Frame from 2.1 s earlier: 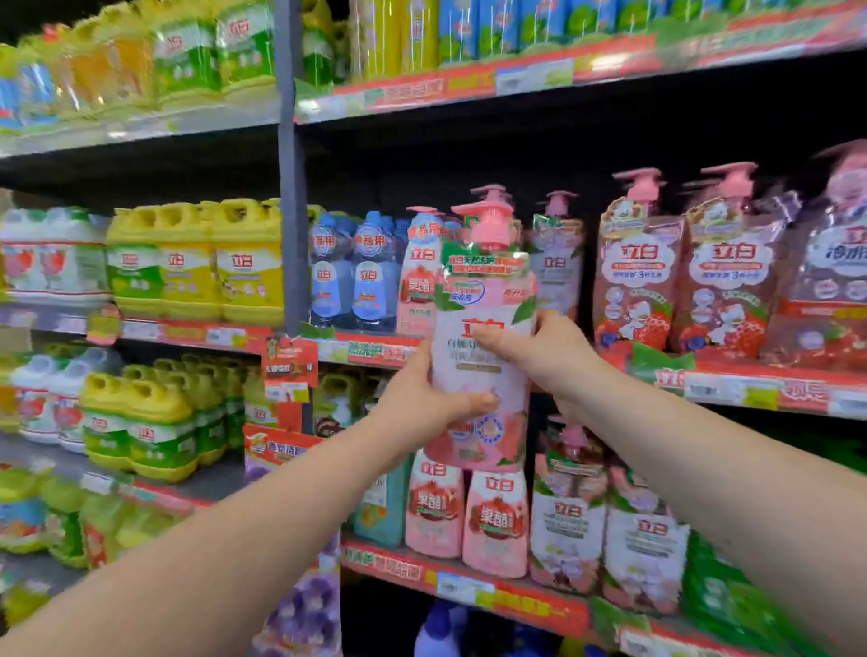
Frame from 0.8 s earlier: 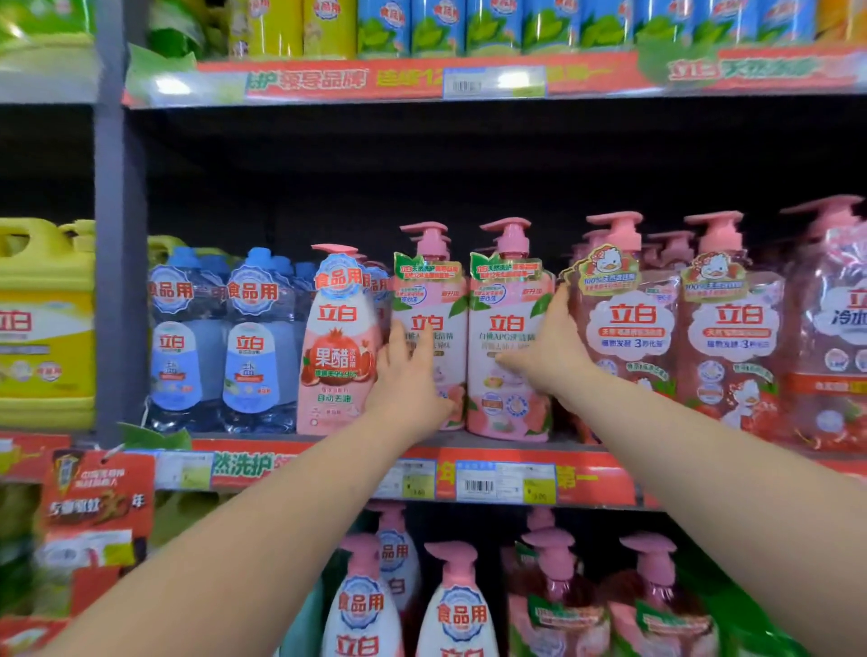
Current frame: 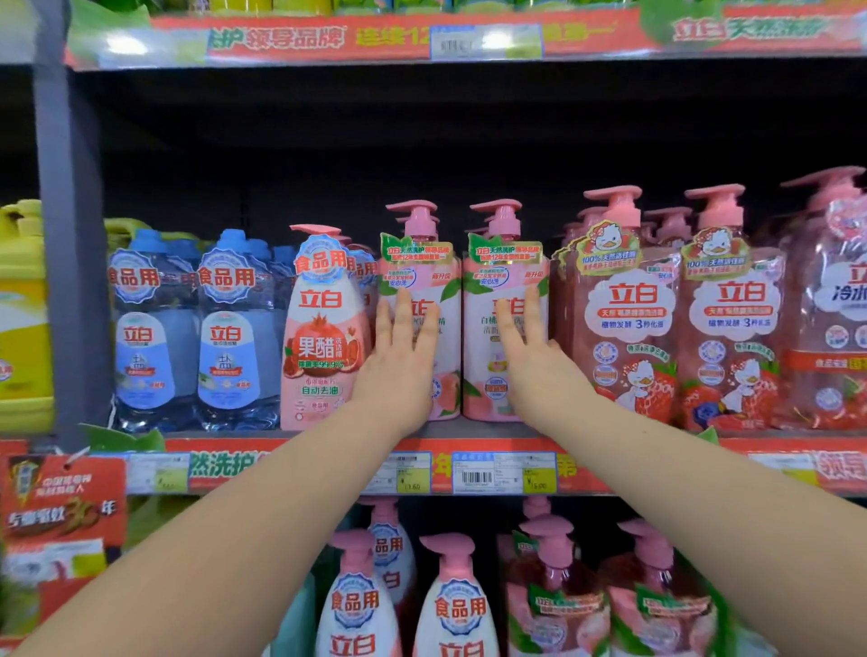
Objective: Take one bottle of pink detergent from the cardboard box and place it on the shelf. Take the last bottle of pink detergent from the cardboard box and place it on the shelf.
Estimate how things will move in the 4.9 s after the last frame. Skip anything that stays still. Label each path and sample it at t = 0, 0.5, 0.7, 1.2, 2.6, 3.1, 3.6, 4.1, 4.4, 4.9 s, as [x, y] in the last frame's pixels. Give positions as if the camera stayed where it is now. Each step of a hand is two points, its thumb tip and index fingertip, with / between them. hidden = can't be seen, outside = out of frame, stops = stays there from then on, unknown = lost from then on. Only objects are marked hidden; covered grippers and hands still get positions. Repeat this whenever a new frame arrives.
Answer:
left hand: [426, 384]/[427, 296] [428, 382]/[430, 294] [430, 384]/[431, 295] [446, 378]/[434, 310] unknown
right hand: [522, 383]/[505, 293] [516, 382]/[499, 294] [515, 382]/[499, 296] [510, 382]/[488, 308] unknown

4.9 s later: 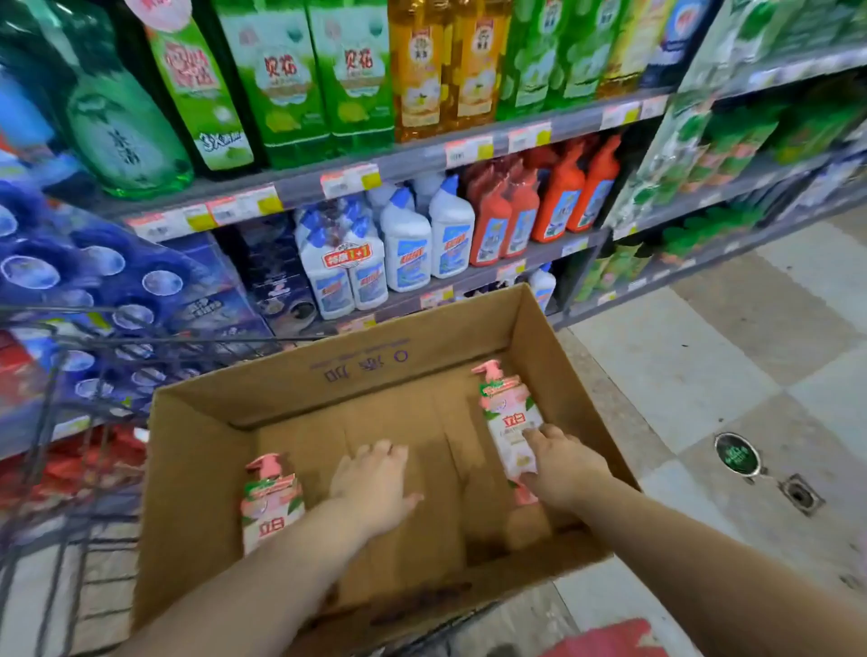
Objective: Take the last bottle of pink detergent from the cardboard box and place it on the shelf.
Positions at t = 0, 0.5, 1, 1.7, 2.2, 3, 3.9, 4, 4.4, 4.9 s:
pink peach detergent pump bottle: [515, 431] [515, 431] [501, 447] [462, 448] [400, 435] hidden hidden hidden hidden hidden
left hand: [425, 486]/[404, 441] [468, 479]/[446, 447] [492, 490]/[452, 455] [476, 474]/[466, 459] [425, 456]/[398, 445] unknown
right hand: [516, 471]/[522, 424] [510, 451]/[526, 408] [481, 421]/[509, 420] [443, 425]/[449, 422] [368, 407]/[375, 407] unknown

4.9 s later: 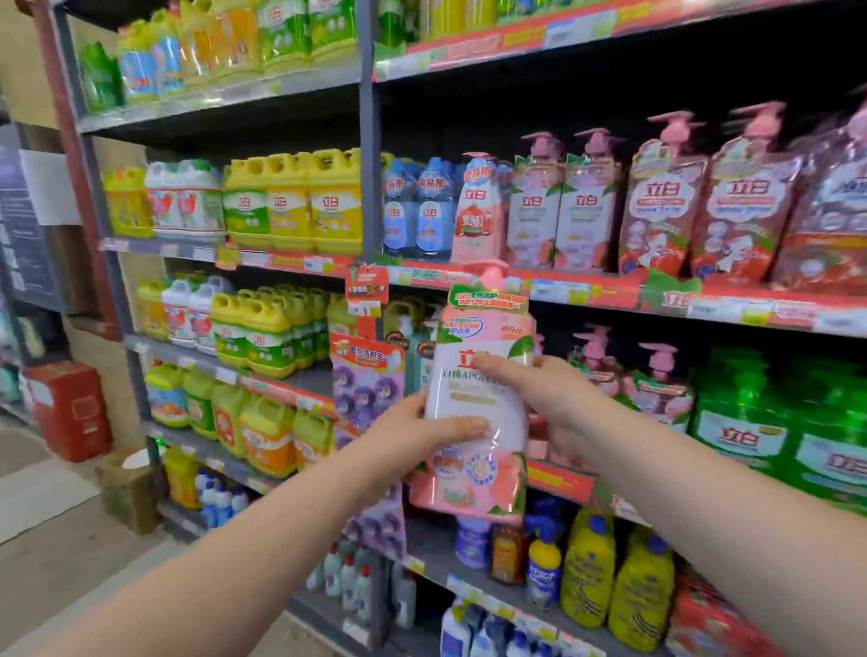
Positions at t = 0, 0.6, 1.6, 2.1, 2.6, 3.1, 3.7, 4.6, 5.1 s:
pink peach detergent pump bottle: [475, 404] [524, 245] [524, 214] [523, 213] [525, 213] [520, 212] [517, 210] hidden hidden
left hand: [485, 425]/[482, 409] [527, 270]/[525, 253] [497, 241]/[485, 189] [493, 240]/[483, 194] [493, 243]/[486, 198] [494, 239]/[490, 193] [596, 378]/[617, 344] unknown
right hand: [468, 360]/[474, 366] [517, 226]/[524, 227] [519, 201]/[534, 192] [514, 248]/[537, 201] [514, 248]/[539, 210] [512, 243]/[544, 210] [633, 384]/[674, 334] unknown

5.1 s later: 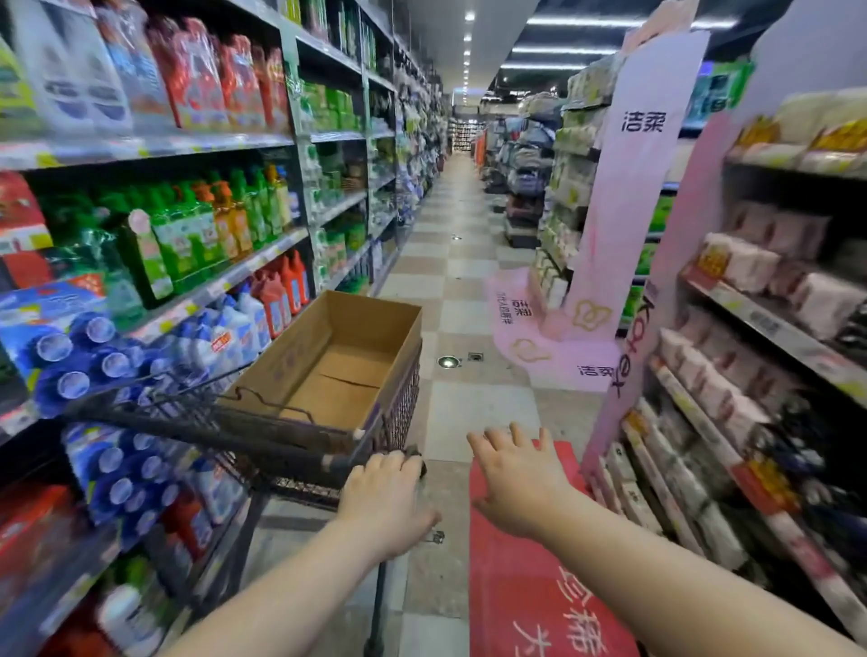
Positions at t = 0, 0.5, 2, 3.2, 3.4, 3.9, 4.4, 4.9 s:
pink peach detergent pump bottle: hidden [327, 437] [327, 437] [333, 442] [332, 435] [321, 382] [298, 320] [304, 300]
left hand: [441, 504]/[418, 455] [434, 395]/[416, 374] [347, 403]/[321, 413] [345, 436]/[320, 467] [345, 426]/[336, 445] [335, 377]/[327, 384] [314, 324]/[301, 327] [320, 308]/[305, 305]
right hand: [472, 489]/[471, 425] [470, 394]/[471, 361] [352, 373]/[335, 370] [322, 442]/[315, 446] [320, 437]/[314, 443] [308, 383]/[300, 389] [283, 319]/[269, 320] [287, 288]/[262, 285]

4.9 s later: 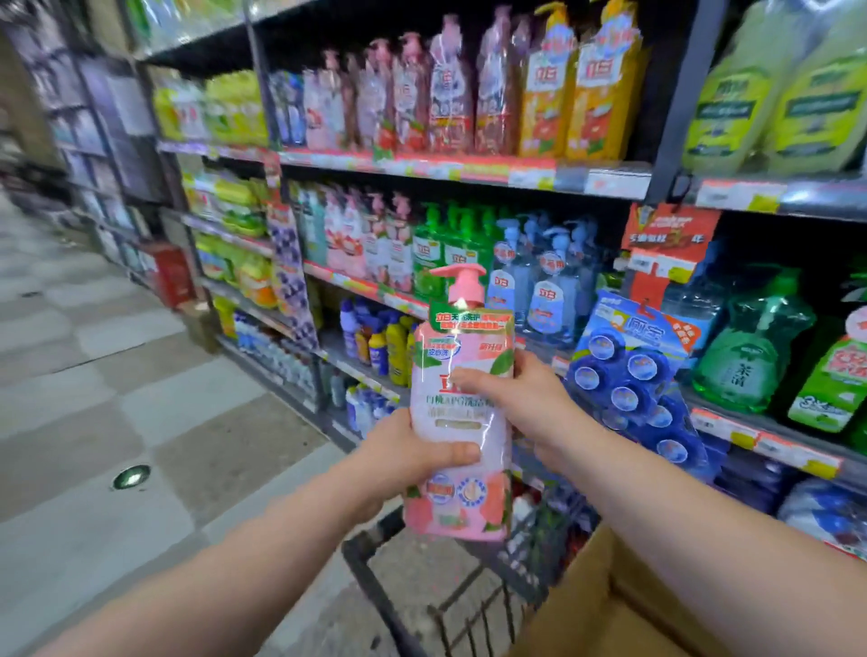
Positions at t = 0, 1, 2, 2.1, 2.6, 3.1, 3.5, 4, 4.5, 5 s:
pink peach detergent pump bottle: [461, 420] [174, 256] [287, 164] [291, 155] [313, 103] [334, 99] [349, 112] [342, 110] [347, 110] [352, 111]
left hand: [474, 458]/[473, 432] [179, 276]/[185, 260] [292, 178]/[291, 171] [295, 171]/[294, 162] [321, 123]/[317, 110] [323, 91]/[321, 66] [339, 106]/[331, 56] stops
right hand: [449, 381]/[460, 360] [154, 226]/[166, 217] [279, 145]/[291, 141] [282, 136]/[302, 130] [312, 89]/[324, 80] [329, 87]/[339, 73] [342, 96]/[365, 78] [343, 113]/[341, 56] [345, 116]/[348, 64] [351, 117]/[353, 64]

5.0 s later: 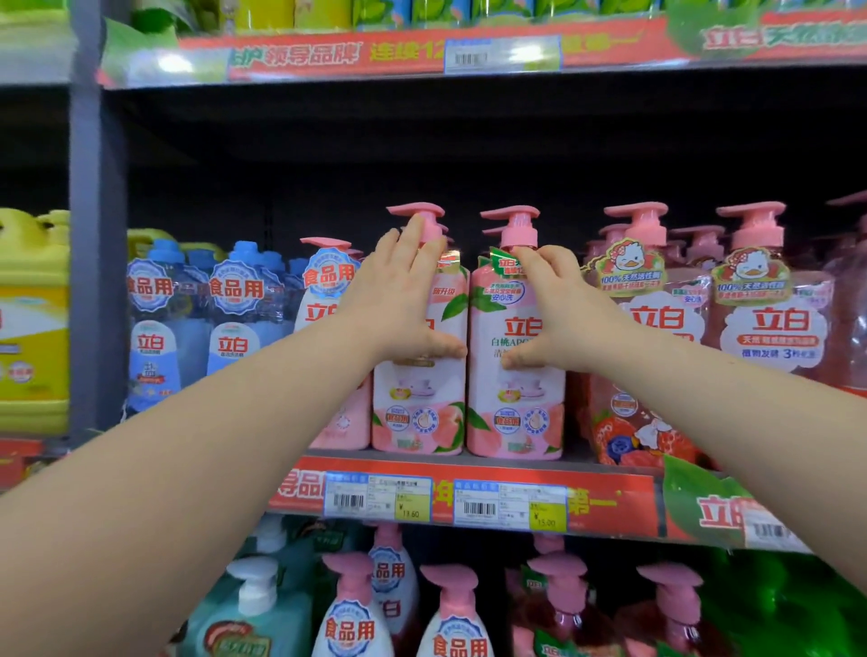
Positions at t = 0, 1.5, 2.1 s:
left hand: [464, 344]/[438, 224] [360, 381]/[303, 290] [352, 389]/[303, 292]
right hand: [499, 361]/[513, 242] [334, 291]/[335, 248] [312, 280]/[339, 249]

